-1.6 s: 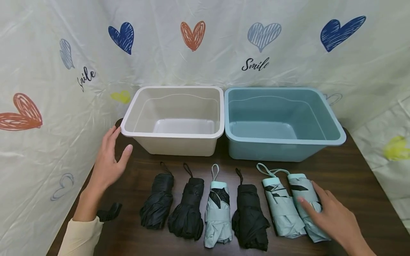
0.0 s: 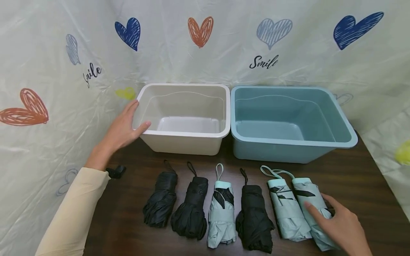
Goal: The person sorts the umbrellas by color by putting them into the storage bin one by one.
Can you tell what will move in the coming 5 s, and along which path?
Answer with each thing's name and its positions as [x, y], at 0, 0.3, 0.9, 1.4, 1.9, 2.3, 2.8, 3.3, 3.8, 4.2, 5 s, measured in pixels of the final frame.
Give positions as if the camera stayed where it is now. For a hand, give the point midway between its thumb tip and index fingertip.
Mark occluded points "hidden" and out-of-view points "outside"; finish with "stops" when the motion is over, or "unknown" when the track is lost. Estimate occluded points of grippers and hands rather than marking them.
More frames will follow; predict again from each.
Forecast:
light blue folded umbrella: [315, 212] [320, 213] [330, 212] [337, 202] [347, 184] [356, 161] [352, 135] [337, 111] [321, 103] [309, 111] [300, 123]
right hand: [322, 199] [329, 199] [341, 200] [346, 188] [352, 169] [361, 146] [361, 119] [344, 99] [327, 103] [314, 112] [306, 122]

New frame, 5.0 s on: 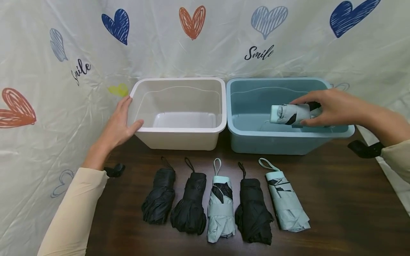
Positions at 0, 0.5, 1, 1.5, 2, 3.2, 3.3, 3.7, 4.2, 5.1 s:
light blue folded umbrella: [297, 115] [278, 122] stops
right hand: [303, 115] [308, 113] [320, 141] [315, 156] [297, 174] [289, 188] [289, 190] [289, 191] [290, 192] [296, 195]

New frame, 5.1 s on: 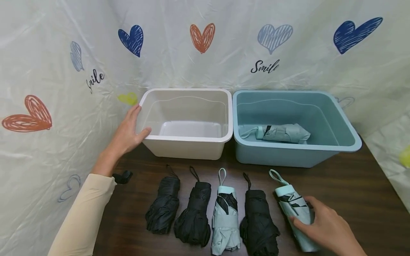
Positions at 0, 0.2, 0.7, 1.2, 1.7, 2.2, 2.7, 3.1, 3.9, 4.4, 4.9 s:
light blue folded umbrella: [297, 217] [299, 215] [303, 211] [303, 206] [313, 195] [323, 179] [329, 157] [329, 141] [319, 118] [312, 114] [305, 120]
right hand: [302, 207] [305, 205] [308, 201] [309, 197] [318, 186] [328, 170] [334, 150] [338, 134] [324, 113] [318, 110] [313, 116]

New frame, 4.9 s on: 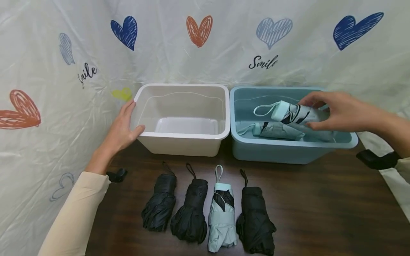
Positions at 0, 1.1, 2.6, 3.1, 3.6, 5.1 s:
right hand: [311, 113] [307, 122] [268, 191] [262, 198] [261, 204] [260, 207]

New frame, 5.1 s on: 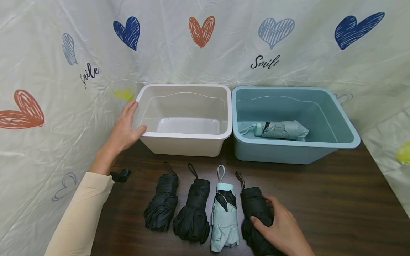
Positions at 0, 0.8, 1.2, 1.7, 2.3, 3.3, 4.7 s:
black folded umbrella: [259, 221] [263, 213] [262, 210] [261, 204] [266, 200] [268, 183] [245, 119]
right hand: [263, 207] [269, 199] [267, 196] [265, 191] [269, 187] [271, 173] [248, 109]

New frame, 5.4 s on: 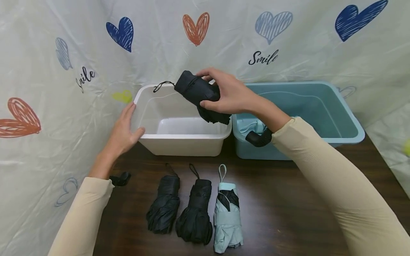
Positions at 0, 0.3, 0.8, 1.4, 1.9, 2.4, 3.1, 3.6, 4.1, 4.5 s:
black folded umbrella: [204, 97] [192, 101] [195, 108] [199, 128] stops
right hand: [204, 90] [192, 95] [191, 105] [203, 105] [213, 116] [222, 129] [258, 129] [295, 122] [325, 115] [335, 115]

